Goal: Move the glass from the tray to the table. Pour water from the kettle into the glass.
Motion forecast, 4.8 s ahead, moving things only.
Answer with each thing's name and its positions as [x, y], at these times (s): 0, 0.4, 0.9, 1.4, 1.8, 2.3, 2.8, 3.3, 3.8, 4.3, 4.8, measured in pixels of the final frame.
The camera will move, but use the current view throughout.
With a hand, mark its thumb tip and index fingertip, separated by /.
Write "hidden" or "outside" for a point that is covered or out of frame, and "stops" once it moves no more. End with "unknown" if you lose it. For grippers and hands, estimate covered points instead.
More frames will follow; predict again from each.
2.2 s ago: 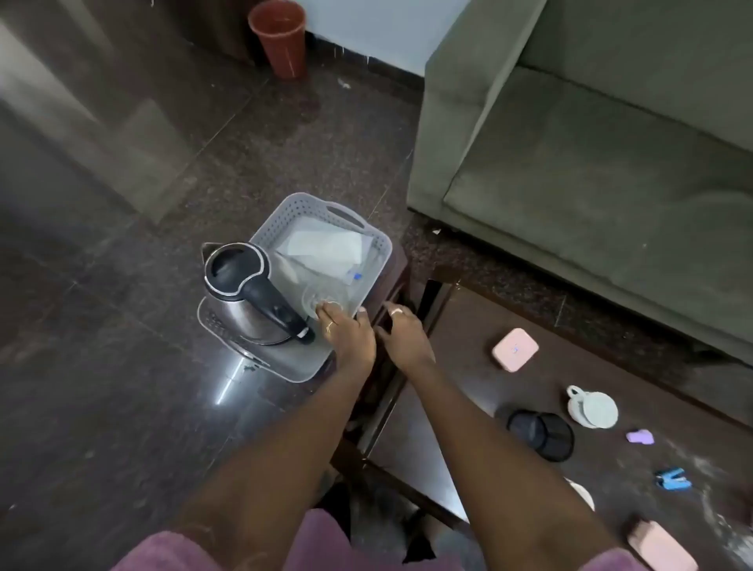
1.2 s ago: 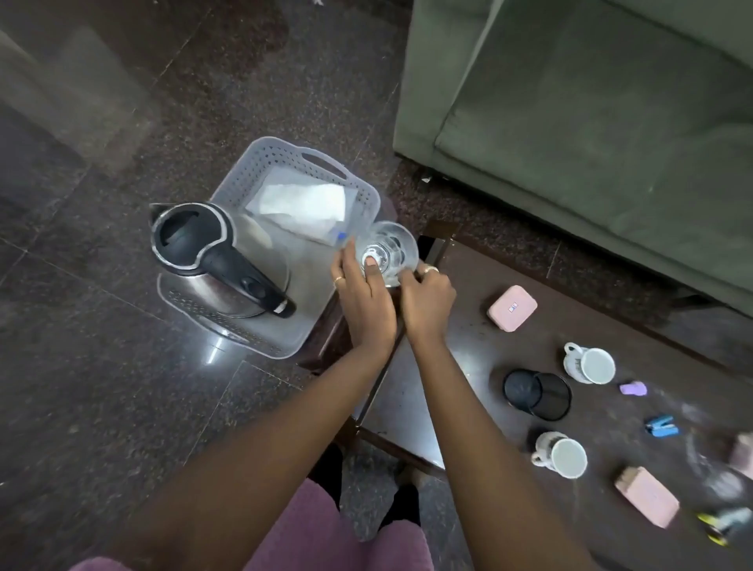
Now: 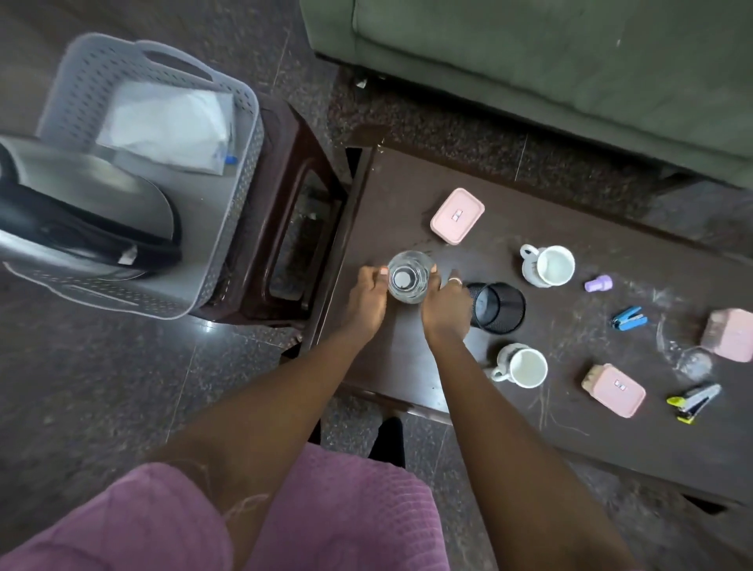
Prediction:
steel kettle with black handle: [80, 212] [80, 212] [79, 210] [129, 169] [357, 203] [458, 315] [469, 328] [469, 354] stops
left hand: [382, 269]/[383, 276] [230, 309]/[238, 300] [124, 287]/[47, 271] [125, 260]/[28, 202] [314, 285]/[272, 196] [401, 303]/[395, 241] [405, 284]/[412, 247] [402, 286]/[416, 237] [400, 293]/[413, 238] [399, 292]/[411, 239] [399, 293]/[411, 248]
right hand: [436, 268]/[443, 283] [200, 240]/[215, 250] [80, 261]/[98, 247] [101, 231]/[126, 219] [359, 273]/[386, 275] [499, 368]/[527, 386] [519, 384]/[549, 398] [497, 374]/[525, 379] [493, 347]/[511, 344] [488, 346]/[511, 343] [484, 333]/[508, 329]

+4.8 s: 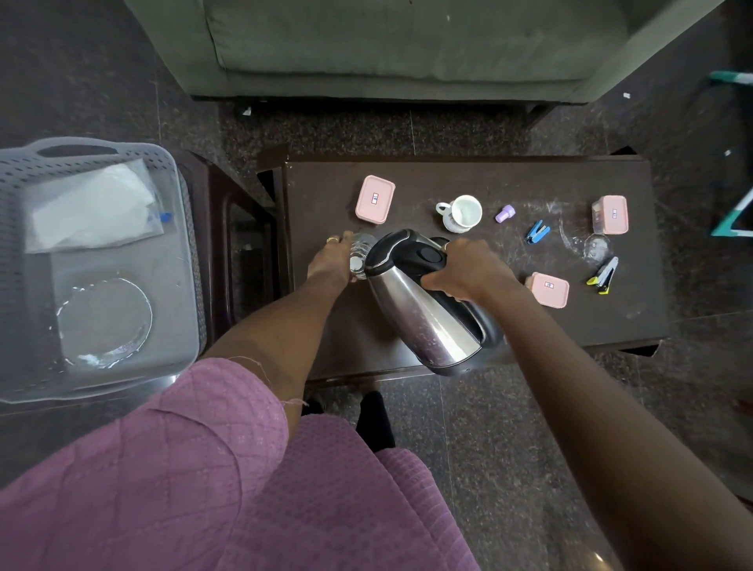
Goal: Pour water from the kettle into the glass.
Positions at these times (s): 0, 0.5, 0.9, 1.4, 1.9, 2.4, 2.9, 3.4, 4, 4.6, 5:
left hand: [353, 280]/[348, 239] [354, 278]/[348, 236] [349, 273]/[347, 233] [347, 274]/[348, 232] [349, 274]/[348, 233] [347, 265]/[348, 234] [348, 268]/[349, 235] [348, 267]/[349, 234] [347, 267]/[349, 233] [350, 269]/[349, 234] [351, 273]/[350, 235]
right hand: [426, 279]/[443, 269] [420, 276]/[437, 268] [420, 278]/[440, 268] [419, 282]/[438, 273] [422, 282]/[436, 280] [425, 281]/[437, 282] [422, 279]/[433, 278] [421, 276]/[434, 281] [421, 276]/[431, 281] [416, 274]/[429, 279] [418, 272]/[435, 273]

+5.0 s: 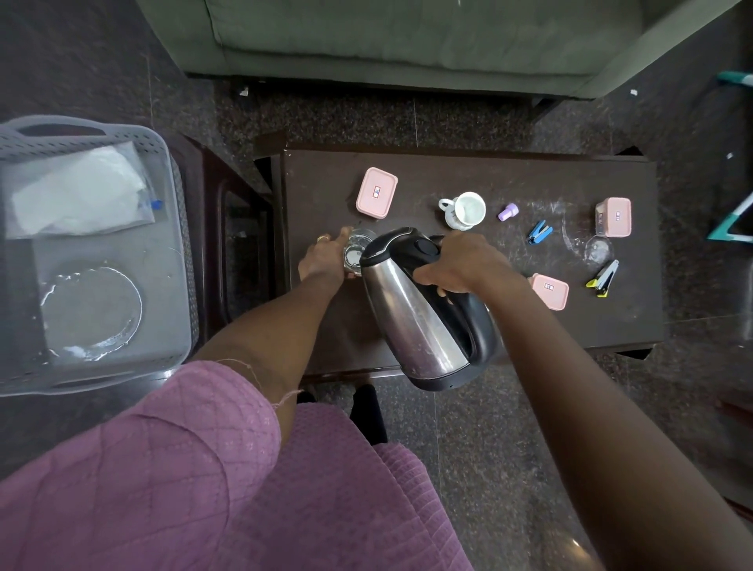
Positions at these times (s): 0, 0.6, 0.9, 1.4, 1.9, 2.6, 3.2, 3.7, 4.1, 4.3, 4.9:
steel kettle with black handle: [424, 308] [438, 313] [437, 314] [437, 316] [435, 315] [417, 312] [396, 289] [226, 243] [78, 263] [76, 277] [82, 282]
left hand: [349, 269]/[349, 230] [351, 265]/[349, 229] [350, 272]/[348, 229] [351, 275]/[348, 228] [349, 276]/[347, 228] [331, 266]/[330, 266] [318, 255]/[326, 296] [12, 242]/[91, 267] outside outside outside
right hand: [420, 274]/[438, 277] [429, 275]/[448, 283] [430, 279]/[446, 288] [431, 279]/[446, 287] [427, 280]/[444, 284] [425, 295]/[439, 294] [434, 334]/[433, 310] [243, 313]/[225, 287] [61, 326]/[37, 300] [64, 332]/[42, 308] [89, 326]/[69, 303]

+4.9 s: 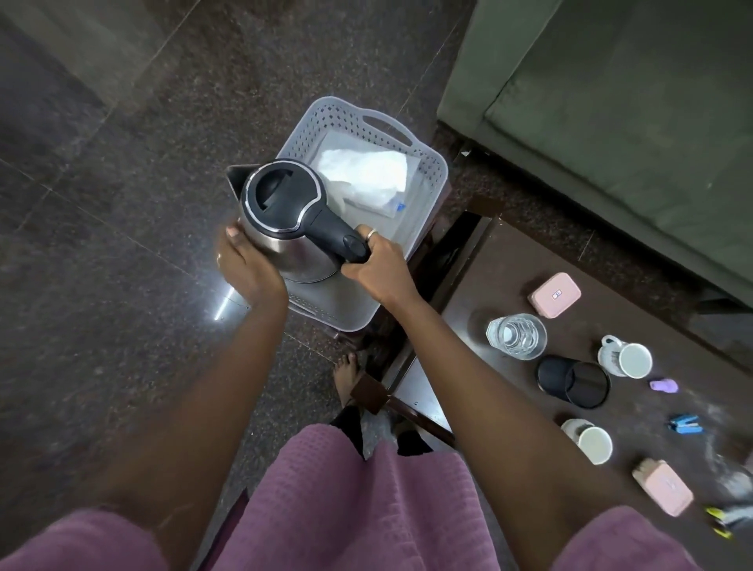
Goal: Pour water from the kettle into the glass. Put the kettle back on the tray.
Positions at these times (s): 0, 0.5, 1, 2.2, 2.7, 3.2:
clear drinking glass: [518, 336] [508, 327] [519, 334] [669, 351] [678, 359] [679, 363]
steel kettle with black handle: [294, 221] [247, 217] stops
left hand: [228, 231]/[240, 226] [473, 336]/[462, 333] [502, 333]/[497, 323] [601, 362]/[608, 333] stops
right hand: [343, 270]/[346, 248] [486, 334]/[518, 301] [520, 356]/[522, 313] [657, 367]/[688, 333] [662, 376]/[709, 340] [662, 386]/[660, 388]

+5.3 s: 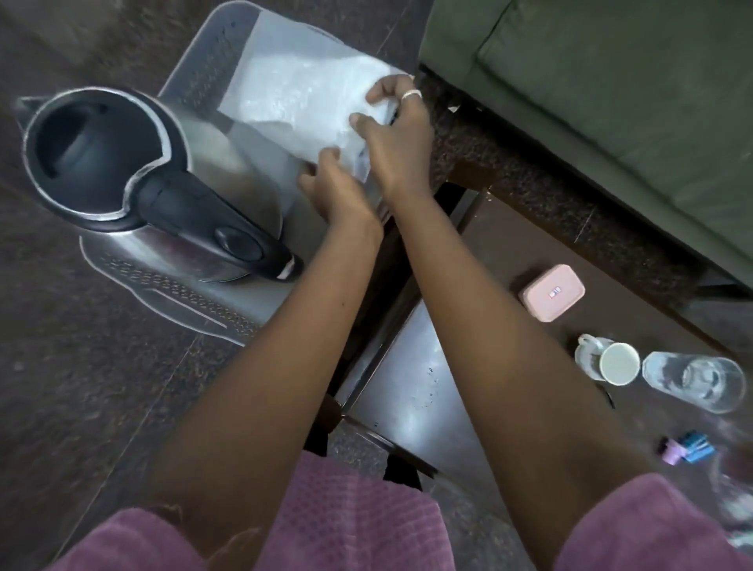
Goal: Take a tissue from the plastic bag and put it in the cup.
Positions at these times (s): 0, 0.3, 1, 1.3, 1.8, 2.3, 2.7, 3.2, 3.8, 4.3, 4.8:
clear plastic bag with blue zipper: [308, 92] [502, 157] [666, 356] [668, 339] [654, 353] [672, 373] [656, 354] [631, 323] [643, 324] [677, 309] [714, 359]
left hand: [338, 150]/[333, 149] [444, 151]/[443, 149] [571, 332]/[594, 341] [619, 292]/[568, 276] [645, 389]/[631, 357] [641, 355]/[646, 331] [649, 318]/[666, 304] [622, 279]/[623, 260] [669, 279]/[661, 262] [691, 334]/[665, 291] [690, 361]/[686, 349]

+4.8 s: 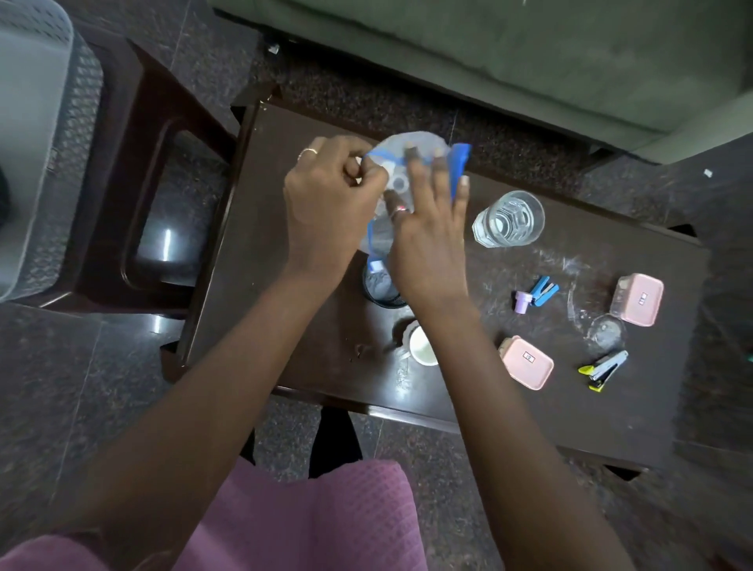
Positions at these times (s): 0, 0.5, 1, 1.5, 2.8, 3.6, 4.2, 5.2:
clear plastic bag with blue zipper: [406, 165] [421, 165] [403, 210] [432, 229] [420, 207] [424, 163] [399, 132] [420, 171]
white tissue: hidden hidden [391, 197] [434, 219] [425, 217] [465, 250] [400, 282] [378, 286]
left hand: [358, 167]/[363, 159] [357, 148]/[368, 137] [366, 156]/[377, 148] [391, 185]/[401, 179] [407, 168]/[416, 161] [401, 125]/[410, 115] [359, 89]/[366, 79] [384, 146]/[392, 134]
right hand: [402, 214]/[395, 201] [366, 196]/[359, 174] [394, 214]/[391, 209] [379, 203]/[379, 201] [436, 224]/[455, 239] [473, 259]/[466, 230] [404, 267]/[418, 268] [401, 283]/[397, 277]

